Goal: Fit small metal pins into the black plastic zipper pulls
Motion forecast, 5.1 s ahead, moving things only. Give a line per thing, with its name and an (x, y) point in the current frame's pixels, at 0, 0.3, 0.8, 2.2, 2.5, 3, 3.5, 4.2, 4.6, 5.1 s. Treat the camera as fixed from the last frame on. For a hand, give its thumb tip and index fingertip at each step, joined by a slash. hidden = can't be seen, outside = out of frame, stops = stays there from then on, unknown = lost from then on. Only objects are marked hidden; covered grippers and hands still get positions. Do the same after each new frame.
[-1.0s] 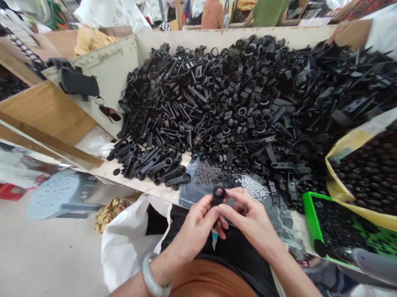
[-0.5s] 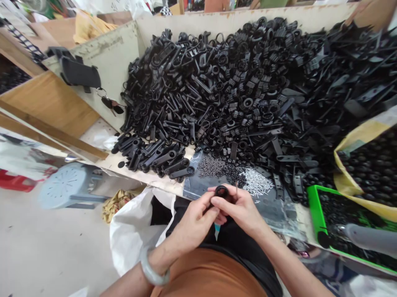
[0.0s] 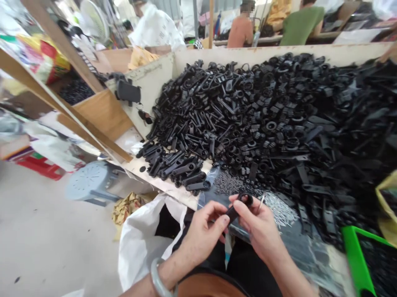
black plastic zipper pull: (239, 207) (219, 196) (205, 175) (206, 180) stops
black plastic zipper pull: hidden hidden hidden (199, 211) (202, 213) (218, 222) (231, 238) (233, 229) (240, 233) (230, 215)
small black plastic ring insert: hidden hidden hidden hidden hidden (231, 211) (246, 227) (235, 226) (243, 231) (231, 214)
thin metal rod tool: (262, 201) hidden hidden (217, 164) (217, 163) hidden hidden hidden (277, 241) (259, 215)
left hand: (226, 214)/(225, 212) (209, 206)/(210, 208) (198, 187)/(192, 168) (214, 199)/(222, 203) (207, 193)/(219, 201) (224, 203)/(231, 212) (237, 229)/(246, 230) (242, 230)/(246, 231) (243, 227)/(251, 227) (228, 224)/(228, 198)
right hand: (236, 199)/(231, 198) (214, 193)/(214, 187) (201, 172)/(204, 166) (219, 169)/(213, 167) (216, 164)/(215, 166) (236, 219)/(232, 201) (251, 236)/(244, 219) (246, 237)/(236, 220) (246, 231)/(237, 213) (236, 217)/(230, 209)

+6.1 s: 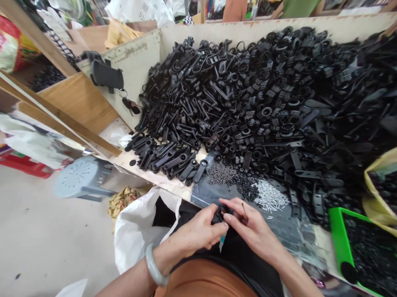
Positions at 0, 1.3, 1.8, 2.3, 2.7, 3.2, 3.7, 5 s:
black plastic zipper pull: (220, 214) (209, 182) (216, 196) (214, 198) (217, 198) (222, 203) (224, 212) (219, 208)
small black plastic ring insert: (222, 210) hidden (219, 190) (217, 193) (219, 193) (223, 199) (228, 202) (223, 202)
thin metal rod tool: (244, 210) hidden (264, 197) (259, 197) (263, 202) (271, 228) (271, 225) (227, 218)
small metal pin: hidden hidden (231, 196) (227, 200) (230, 201) (234, 207) (237, 214) hidden
left hand: (231, 228)/(230, 217) (209, 186)/(209, 188) (236, 197)/(226, 200) (233, 201)/(223, 205) (235, 201)/(226, 206) (237, 205)/(223, 212) (239, 211)/(233, 214) (225, 215)/(224, 212)
right hand: (226, 213)/(218, 201) (232, 187)/(228, 192) (236, 195)/(228, 197) (231, 199)/(226, 202) (233, 200)/(230, 201) (238, 213)/(234, 207) (241, 214)/(238, 210) (232, 217)/(220, 210)

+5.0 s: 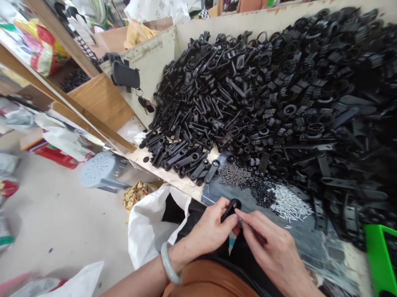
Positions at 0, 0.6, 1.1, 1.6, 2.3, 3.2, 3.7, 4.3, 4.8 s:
black plastic zipper pull: (230, 210) (228, 207) (225, 206) (226, 206) (228, 207) (230, 208) (241, 217) (227, 207) (231, 201)
small black plastic ring insert: (235, 205) (232, 203) (230, 202) (230, 202) (232, 203) (233, 205) (246, 213) (234, 204) (232, 188)
thin metal rod tool: (239, 222) hidden hidden (235, 213) (235, 213) hidden hidden (289, 160) (286, 155)
left hand: (237, 218)/(236, 215) (235, 210)/(233, 211) (236, 208)/(233, 209) (235, 209)/(233, 210) (235, 209)/(234, 213) (233, 211)/(234, 213) (241, 222)/(248, 223) (231, 209)/(231, 213) (232, 195)/(240, 192)
right hand: (246, 221)/(232, 213) (278, 220)/(268, 208) (260, 222)/(250, 201) (257, 229)/(236, 213) (256, 229)/(235, 213) (240, 226)/(233, 217) (276, 263)/(249, 224) (292, 182)/(286, 171) (278, 161)/(278, 160)

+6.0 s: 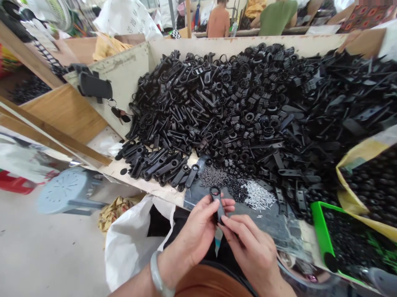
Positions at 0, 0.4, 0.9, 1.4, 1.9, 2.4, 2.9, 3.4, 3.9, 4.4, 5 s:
black plastic zipper pull: (218, 205) (216, 203) (223, 213) (227, 212) (227, 215) (213, 198) (201, 201) (183, 175) (191, 170) hidden hidden
black plastic zipper pull: hidden hidden hidden hidden hidden hidden hidden hidden hidden (220, 149) (196, 209)
small black plastic ring insert: (215, 192) (217, 196) (225, 209) (235, 206) (228, 210) (212, 185) (202, 187) hidden hidden hidden hidden
thin metal rod tool: hidden hidden hidden hidden hidden hidden (221, 205) (208, 173) (214, 130) (230, 138) (202, 158)
left hand: (222, 200)/(224, 197) (225, 207)/(226, 199) (223, 229)/(216, 193) (229, 219)/(234, 223) (224, 224)/(221, 236) (214, 197)/(217, 201) (199, 202)/(201, 198) (184, 186)/(186, 172) (184, 180)/(194, 173) (193, 177)/(198, 175) (207, 194)/(209, 194)
right hand: (228, 224)/(220, 221) (226, 218)/(225, 207) (221, 216)/(222, 223) (228, 214)/(226, 211) (223, 216)/(228, 226) (244, 202)/(234, 201) (204, 207)/(202, 212) (190, 178)/(187, 185) (211, 136)/(211, 131) (234, 139)/(232, 140) (205, 161)/(201, 162)

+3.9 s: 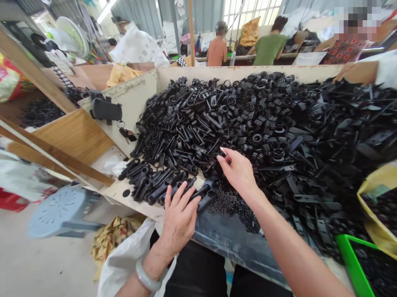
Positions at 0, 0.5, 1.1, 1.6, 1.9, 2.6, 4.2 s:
black plastic zipper pull: hidden (232, 173) (209, 245) (211, 233) (213, 234) (209, 228) (219, 236)
thin metal rod tool: (223, 151) (242, 162) (211, 180) (241, 185) (231, 188) (207, 195) hidden
left hand: (192, 206)/(203, 198) (202, 203)/(207, 200) (221, 227)/(221, 224) (220, 219)/(212, 206) (221, 216)/(212, 202) (215, 221)/(207, 207) (225, 232)/(221, 216)
right hand: (220, 158)/(219, 151) (247, 163)/(243, 163) (215, 184)/(209, 184) (240, 191)/(235, 187) (235, 201)/(229, 203) (213, 197)/(209, 199) (241, 231)/(229, 224)

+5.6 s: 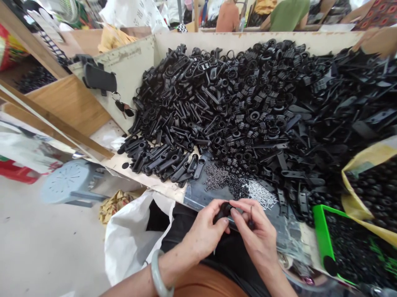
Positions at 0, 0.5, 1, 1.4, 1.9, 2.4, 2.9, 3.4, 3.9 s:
black plastic zipper pull: (222, 212) (221, 214) (222, 215) (223, 216) (227, 218) (229, 219) (232, 227) (214, 214) (212, 222)
thin metal rod tool: (251, 214) (251, 214) (255, 218) (258, 220) hidden hidden hidden (237, 202) (228, 204)
left hand: (232, 221)/(235, 205) (232, 224)/(234, 211) (235, 221)/(235, 211) (233, 220)/(235, 212) (233, 221)/(235, 216) (236, 223)/(239, 218) (236, 230)/(245, 223) (221, 223)/(221, 205) (225, 226)/(223, 219)
right hand: (234, 210)/(229, 204) (233, 214)/(229, 208) (233, 214)/(231, 210) (235, 218)/(234, 214) (236, 223)/(235, 218) (238, 224)/(235, 216) (237, 226)/(240, 214) (224, 206)/(215, 202) (221, 208)/(210, 203)

